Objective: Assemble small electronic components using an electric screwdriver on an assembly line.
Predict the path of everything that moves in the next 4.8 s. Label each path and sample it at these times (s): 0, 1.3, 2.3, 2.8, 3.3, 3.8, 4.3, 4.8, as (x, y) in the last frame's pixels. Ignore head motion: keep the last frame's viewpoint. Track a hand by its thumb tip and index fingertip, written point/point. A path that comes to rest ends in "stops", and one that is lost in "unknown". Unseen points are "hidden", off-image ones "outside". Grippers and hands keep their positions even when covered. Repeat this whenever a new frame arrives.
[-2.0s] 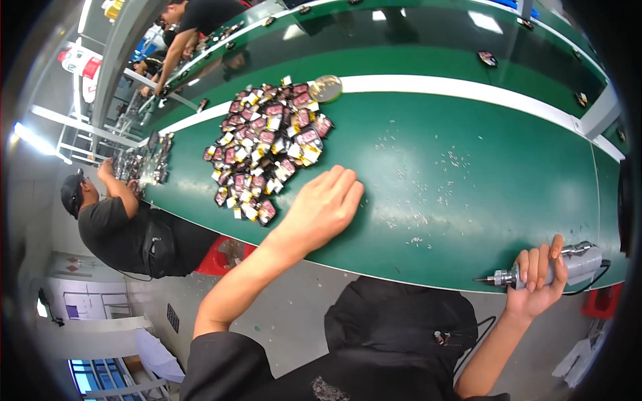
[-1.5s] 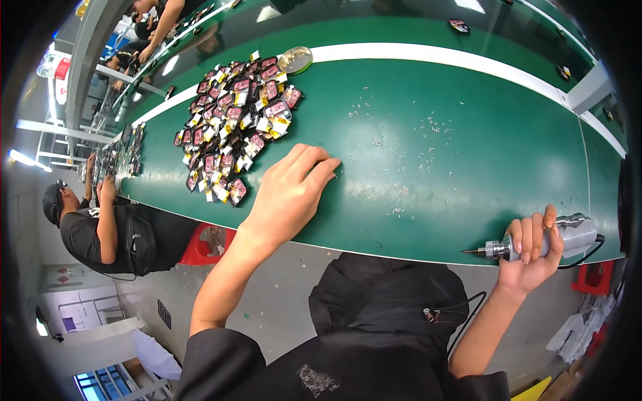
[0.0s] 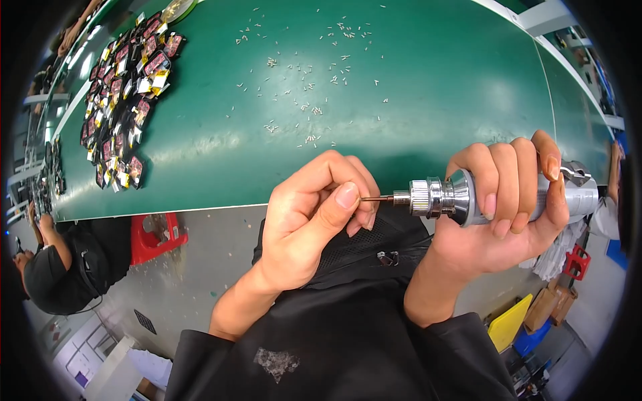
silver electric screwdriver: (507, 197) (513, 165) (501, 204) (497, 202) (559, 179) (540, 154) (558, 153) (511, 151)
small black and pink electronic module: hidden outside (476, 135) (477, 148) (472, 145) (465, 144) (440, 156) hidden
tiny silver screw: (360, 198) (402, 171) hidden hidden (472, 164) hidden hidden hidden
left hand: (354, 187)/(359, 205) outside (405, 151)/(436, 131) (417, 174)/(439, 153) (402, 186)/(430, 150) (410, 184)/(431, 159) (402, 195)/(415, 165) (166, 101)/(154, 76)
right hand: (564, 183)/(552, 167) (517, 150)/(507, 152) (484, 197)/(476, 199) (479, 190)/(469, 189) (593, 173)/(580, 159) (569, 140)/(557, 147) (550, 157)/(546, 151) (517, 138)/(511, 132)

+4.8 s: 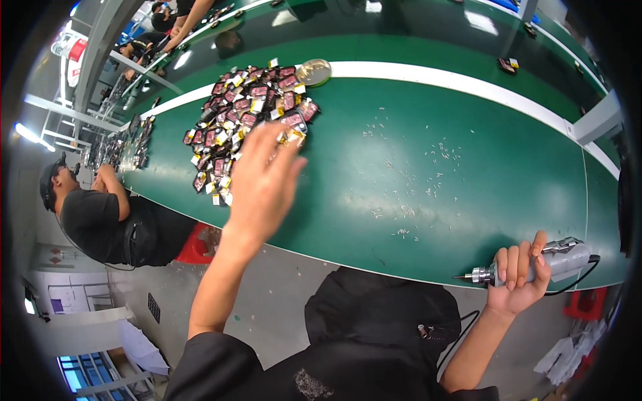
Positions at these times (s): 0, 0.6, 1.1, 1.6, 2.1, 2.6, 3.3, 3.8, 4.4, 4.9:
silver electric screwdriver: (535, 265) (529, 269) (529, 271) (523, 292) (529, 290) (540, 271) (537, 276) (516, 307) (509, 305) (564, 299)
small black and pink electronic module: (509, 65) (509, 65) (509, 65) (509, 65) (509, 65) (509, 65) (504, 83) (524, 255) (524, 267) (518, 262)
tiny silver screw: hidden hidden hidden (435, 280) (446, 287) (465, 265) (464, 276) (445, 322) (481, 305) (508, 289)
left hand: (297, 161)/(295, 138) (335, 204)/(344, 194) (351, 196)/(349, 202) (433, 268)/(427, 285) (445, 278)/(431, 287) (475, 190)/(475, 182) (485, 96)/(490, 87) (470, 262)/(489, 248) (470, 268)/(491, 258) (457, 278)/(482, 261)
right hand: (541, 254)/(538, 250) (543, 258)/(539, 255) (543, 259)/(540, 256) (562, 283)/(559, 275) (562, 280)/(559, 272) (553, 258)/(549, 255) (541, 266)/(538, 262) (518, 299)/(514, 297) (498, 294)/(494, 291) (582, 300)/(575, 296)

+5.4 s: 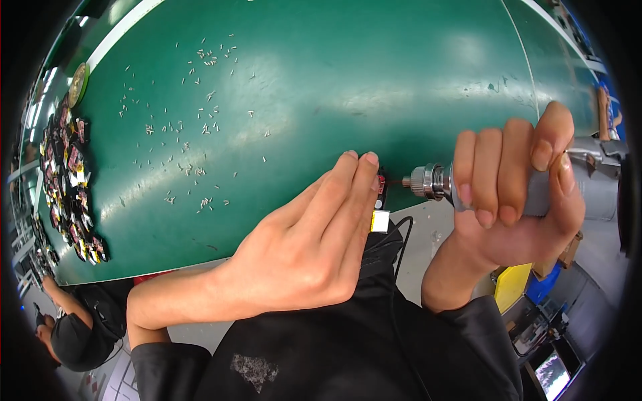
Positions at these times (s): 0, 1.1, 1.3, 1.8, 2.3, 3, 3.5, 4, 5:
silver electric screwdriver: (522, 185) (537, 221) (485, 169) (451, 178) (462, 243) (452, 275) (461, 259) (479, 165) (457, 237)
small black and pink electronic module: (379, 195) (181, 298) hidden hidden hidden hidden hidden hidden hidden
tiny silver screw: hidden hidden hidden hidden hidden (272, 278) (294, 249) (322, 196) (317, 297)
left hand: (330, 214)/(356, 180) (244, 228)/(241, 201) (61, 206)/(44, 194) (141, 191)/(137, 181) (248, 235)/(248, 235) (259, 277)/(280, 276) (286, 247)/(281, 250) (239, 15)/(230, 1) (317, 148)/(345, 115)
right hand: (567, 164)/(548, 162) (568, 233)/(563, 191) (517, 146)/(504, 131) (474, 150)/(464, 146) (547, 219)/(544, 205) (555, 292)/(551, 259) (548, 266)/(542, 240) (495, 143)/(489, 139) (449, 226)/(438, 227)

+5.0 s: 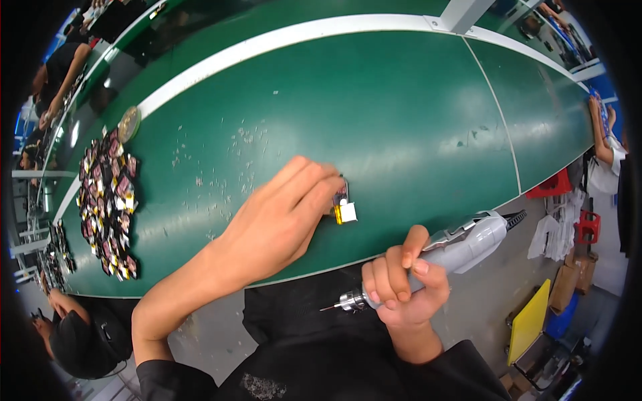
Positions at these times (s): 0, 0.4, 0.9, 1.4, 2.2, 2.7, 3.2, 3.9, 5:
silver electric screwdriver: (426, 264) (407, 277) (469, 249) (440, 235) (467, 224) (434, 212) (435, 221) (411, 269) (460, 235)
small black and pink electronic module: (341, 198) (352, 251) (343, 249) (345, 244) hidden hidden hidden hidden hidden
tiny silver screw: hidden hidden hidden hidden hidden hidden hidden (300, 279) (337, 261)
left hand: (325, 207)/(343, 183) (337, 257)/(353, 237) (330, 272)/(343, 236) (338, 263)/(350, 237) (111, 203)/(94, 187) (176, 167)/(173, 156) (202, 207)/(199, 207) (294, 278)/(302, 275) (331, 261)/(328, 265)
right hand: (419, 256)/(410, 258) (384, 268)/(372, 264) (518, 235)/(500, 228) (465, 221)/(450, 231) (494, 212)/(488, 205) (451, 188)/(445, 185) (452, 197)/(443, 195) (474, 258)/(470, 234) (469, 222)/(460, 220)

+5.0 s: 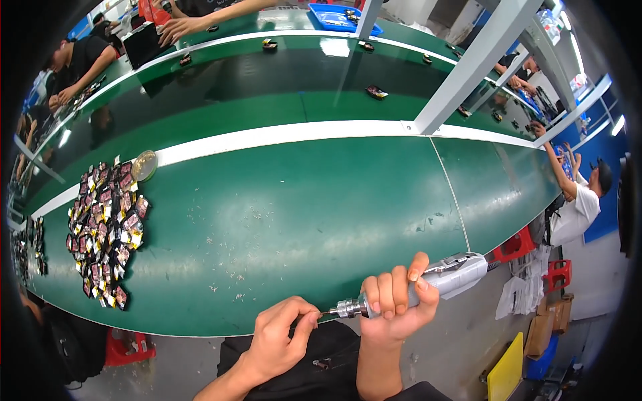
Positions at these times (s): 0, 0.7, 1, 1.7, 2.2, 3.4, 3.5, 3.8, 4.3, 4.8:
silver electric screwdriver: (416, 288) (422, 269) (421, 276) (395, 313) (392, 311) (408, 275) (409, 274) (413, 271) (404, 270) (397, 274)
small black and pink electronic module: (376, 92) (377, 90) (375, 102) (361, 276) (359, 279) (343, 279) (344, 280) (330, 293) hidden hidden
tiny silver screw: (320, 314) (337, 288) (334, 297) (312, 336) hidden hidden hidden hidden hidden hidden
left hand: (315, 314)/(313, 317) (373, 101)/(362, 85) (363, 108)/(361, 100) (322, 295)/(340, 275) (325, 309)/(342, 288) (320, 308)/(340, 290) (321, 308)/(341, 290) (322, 311)/(336, 292) (105, 233)/(98, 209) (187, 249)/(187, 244)
right hand: (422, 278)/(416, 277) (424, 261)/(419, 259) (419, 268)/(413, 264) (391, 308)/(386, 306) (377, 305)/(367, 305) (430, 254)/(420, 264) (427, 252)/(419, 263) (413, 269)/(410, 266) (412, 255)/(408, 251) (408, 258)/(402, 255)

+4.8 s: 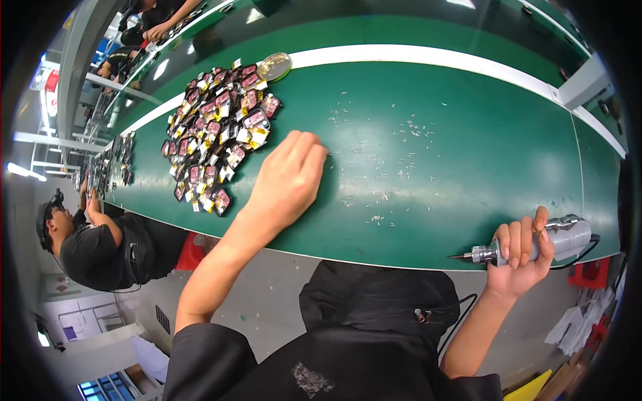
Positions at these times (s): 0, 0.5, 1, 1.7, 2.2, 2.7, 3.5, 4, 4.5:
silver electric screwdriver: (532, 245) (531, 250) (526, 275) (529, 274) (537, 272) (538, 263) (545, 266) (541, 250) (537, 248)
small black and pink electronic module: (559, 59) (559, 59) (559, 59) (559, 59) (559, 59) (559, 59) (559, 59) (559, 59) (560, 109)
tiny silver screw: hidden hidden (429, 267) (432, 258) (439, 263) (443, 260) (459, 252) (467, 244) (465, 246)
left hand: (318, 159)/(321, 152) (374, 200)/(380, 199) (423, 260)/(420, 265) (429, 252)/(419, 259) (435, 255)/(432, 266) (436, 254)/(433, 263) (453, 244)/(459, 227) (503, 73)/(498, 56) (521, 59)/(515, 50)
right hand: (545, 231)/(542, 226) (546, 231)/(542, 227) (567, 266)/(564, 255) (564, 263)/(559, 256) (564, 258)/(562, 252) (555, 252)/(552, 247) (570, 250)/(571, 247) (553, 240)/(548, 238) (543, 243)/(539, 237)

